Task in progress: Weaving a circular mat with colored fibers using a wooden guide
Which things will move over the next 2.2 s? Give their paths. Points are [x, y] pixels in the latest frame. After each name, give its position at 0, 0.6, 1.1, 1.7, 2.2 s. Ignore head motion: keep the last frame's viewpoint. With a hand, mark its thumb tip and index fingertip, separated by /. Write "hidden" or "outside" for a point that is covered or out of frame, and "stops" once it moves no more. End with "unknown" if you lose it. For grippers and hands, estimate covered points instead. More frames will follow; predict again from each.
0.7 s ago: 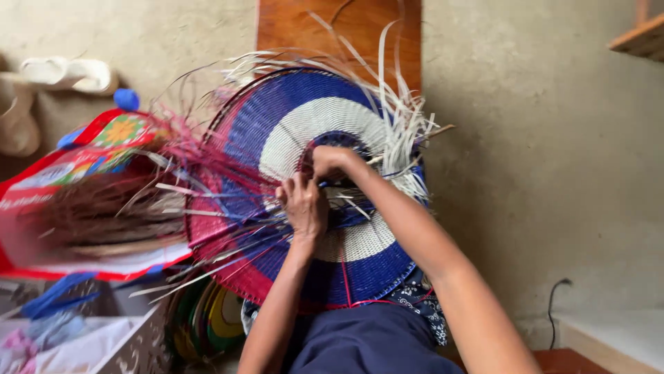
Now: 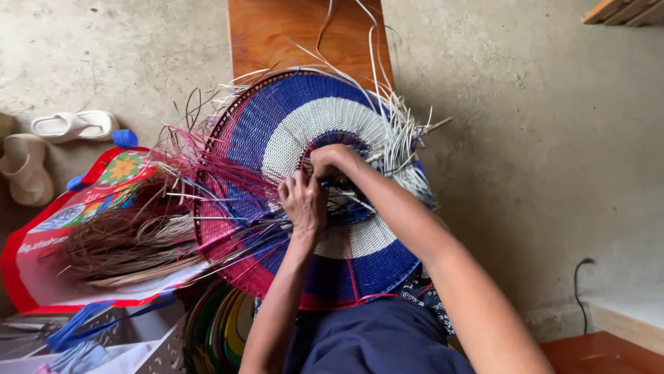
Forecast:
round blue, white and pink woven mat: [314, 188] [319, 191] [331, 185] stops
left hand: [315, 179]/[315, 180] [332, 187]/[317, 185] [331, 191]/[334, 186] [331, 186]/[331, 183] [334, 177]/[332, 179]
right hand: [315, 187]/[323, 175] [325, 176]/[326, 177] [332, 181]/[337, 185] [348, 161]/[346, 170] [340, 190]/[341, 190]

